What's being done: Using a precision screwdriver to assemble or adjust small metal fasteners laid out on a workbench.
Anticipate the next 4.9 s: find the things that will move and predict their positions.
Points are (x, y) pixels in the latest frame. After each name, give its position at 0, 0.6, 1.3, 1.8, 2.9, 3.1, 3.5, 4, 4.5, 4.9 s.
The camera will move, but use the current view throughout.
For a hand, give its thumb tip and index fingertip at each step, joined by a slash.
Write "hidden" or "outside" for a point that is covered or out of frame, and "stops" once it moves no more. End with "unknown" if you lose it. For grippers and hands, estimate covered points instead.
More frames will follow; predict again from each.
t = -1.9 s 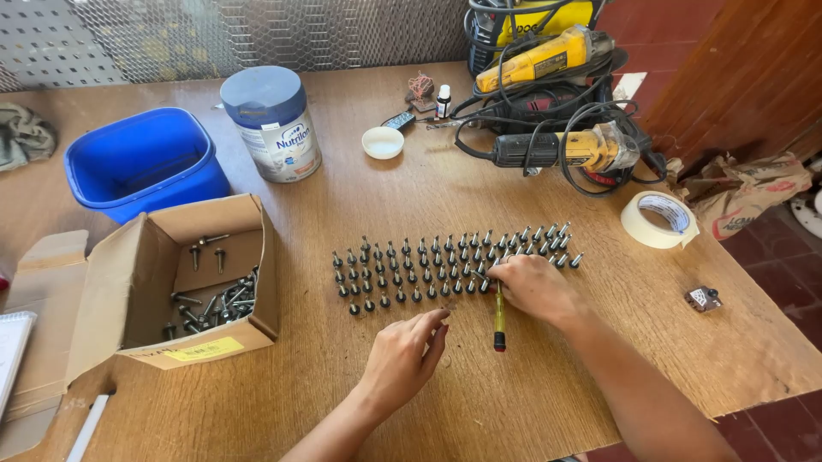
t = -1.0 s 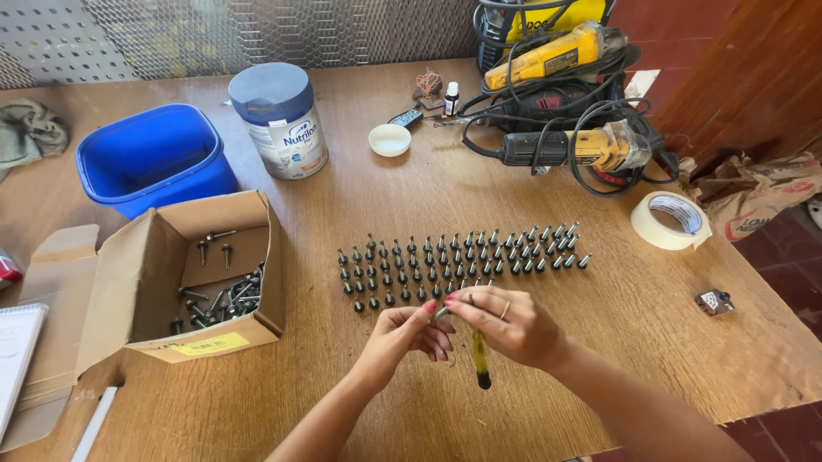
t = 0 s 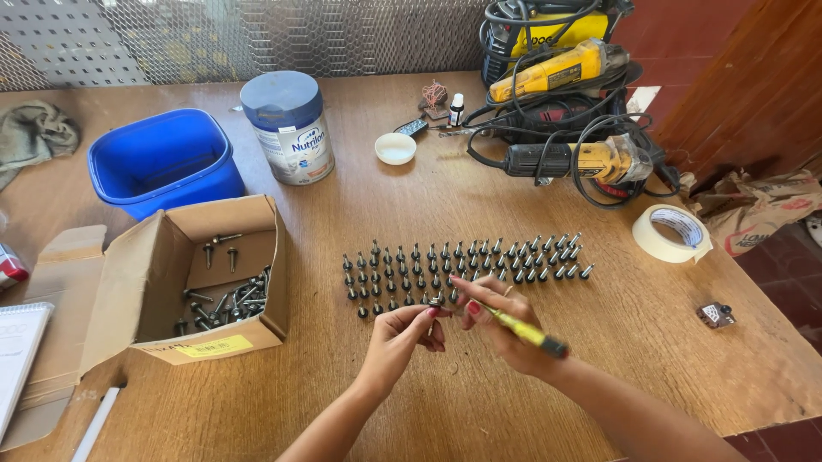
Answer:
yellow screwdriver with black and red cap: (520, 329) (525, 327) (525, 345) (525, 349) (520, 353) (519, 353) (519, 355) (516, 356) (519, 354) (526, 305)
metal screw with black washer: (434, 309) (443, 319) (449, 327) (448, 327) (445, 328) (445, 329) (446, 328) (445, 329) (445, 328) (440, 319)
left hand: (432, 311)/(451, 315) (441, 318)/(457, 332) (447, 326)/(463, 339) (447, 326)/(463, 339) (450, 331)/(462, 335) (451, 334)/(463, 335) (450, 333)/(462, 336) (450, 332)/(462, 337) (449, 332)/(461, 333) (440, 321)/(459, 317)
right hand: (469, 310)/(454, 283) (469, 327)/(470, 317) (463, 331)/(476, 332) (462, 334)/(473, 335) (458, 334)/(469, 340) (457, 336)/(468, 338) (457, 335)/(469, 340) (455, 338)/(466, 340) (459, 335)/(468, 338) (478, 311)/(482, 302)

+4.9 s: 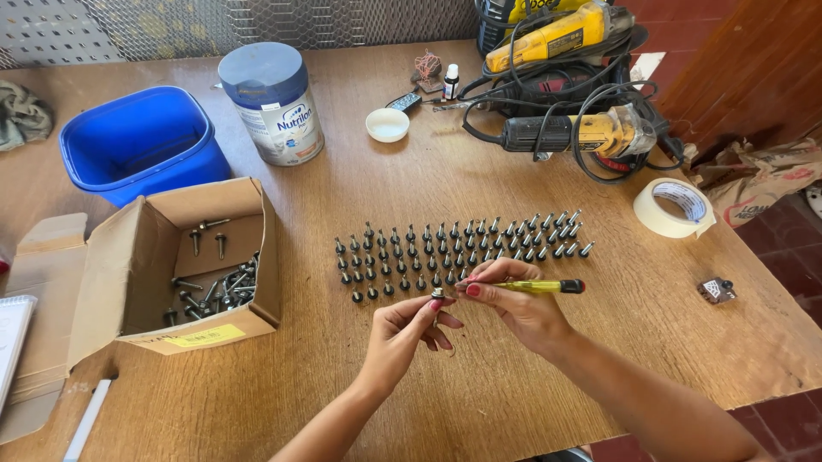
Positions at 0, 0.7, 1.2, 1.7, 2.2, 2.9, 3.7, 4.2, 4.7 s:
yellow screwdriver with black and red cap: (524, 286) (527, 300) (522, 316) (519, 318) (519, 321) (514, 324) (521, 321) (524, 332) (520, 332)
left hand: (435, 305)/(454, 300) (442, 314)/(453, 311) (440, 309)/(458, 316) (445, 312)/(460, 320) (443, 312)/(460, 318) (445, 313)/(457, 315) stops
right hand: (474, 294)/(478, 284) (469, 313)/(471, 300) (464, 313)/(478, 312) (462, 315)/(475, 313) (460, 317)/(474, 314) stops

